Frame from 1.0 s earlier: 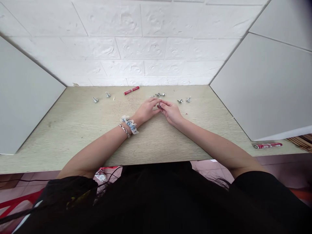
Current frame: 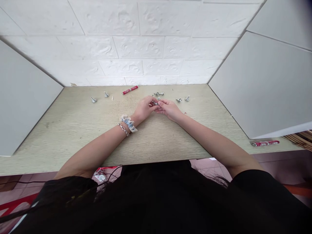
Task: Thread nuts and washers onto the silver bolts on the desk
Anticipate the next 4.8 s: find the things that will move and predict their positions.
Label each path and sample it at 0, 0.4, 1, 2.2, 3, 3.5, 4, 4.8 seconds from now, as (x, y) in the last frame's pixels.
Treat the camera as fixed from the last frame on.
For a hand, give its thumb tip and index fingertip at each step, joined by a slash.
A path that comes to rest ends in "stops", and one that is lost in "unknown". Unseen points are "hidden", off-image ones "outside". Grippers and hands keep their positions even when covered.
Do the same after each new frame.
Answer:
left hand: (158, 105)/(157, 103) (158, 107)/(160, 102) (157, 106)/(160, 100) (157, 105)/(154, 107) (158, 105)/(154, 108) stops
right hand: (156, 100)/(156, 103) (156, 103)/(158, 101) (158, 97)/(159, 102) (158, 100)/(160, 107) (160, 99)/(159, 104) (159, 97)/(160, 107) (160, 97)/(160, 108) (160, 100)/(160, 104)

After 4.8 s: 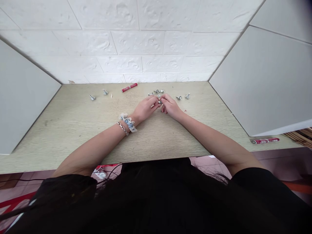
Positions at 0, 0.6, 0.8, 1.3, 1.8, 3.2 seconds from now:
right hand: (159, 97)/(159, 102) (159, 96)/(160, 107) (159, 98)/(160, 103) (159, 96)/(160, 106) (159, 99)/(159, 106) (159, 95)/(161, 109)

